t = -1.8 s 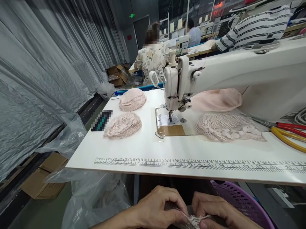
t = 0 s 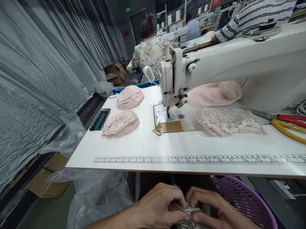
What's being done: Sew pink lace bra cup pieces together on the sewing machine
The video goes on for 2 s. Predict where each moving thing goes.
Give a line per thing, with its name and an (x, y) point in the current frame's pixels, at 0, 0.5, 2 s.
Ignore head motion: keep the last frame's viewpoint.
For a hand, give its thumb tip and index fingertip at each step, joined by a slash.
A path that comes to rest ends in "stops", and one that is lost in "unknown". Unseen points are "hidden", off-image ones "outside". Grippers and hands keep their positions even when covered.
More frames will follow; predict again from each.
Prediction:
pink lace bra cup piece: (190, 216) (186, 214) (187, 209)
left hand: (190, 222)/(186, 215) (187, 216)/(182, 211) (187, 200)/(171, 196)
right hand: (189, 213)/(195, 217) (188, 207)/(201, 218) outside/(184, 196)

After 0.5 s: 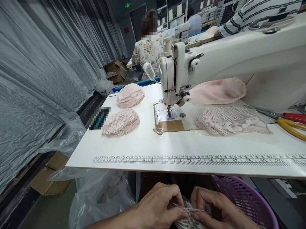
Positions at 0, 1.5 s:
left hand: (188, 216)/(182, 212) (188, 201)/(172, 196)
right hand: (189, 208)/(202, 219) outside/(185, 196)

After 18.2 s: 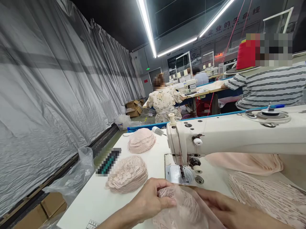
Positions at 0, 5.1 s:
pink lace bra cup piece: (184, 210) (182, 182)
left hand: (179, 206)/(179, 198) (182, 192)/(182, 200)

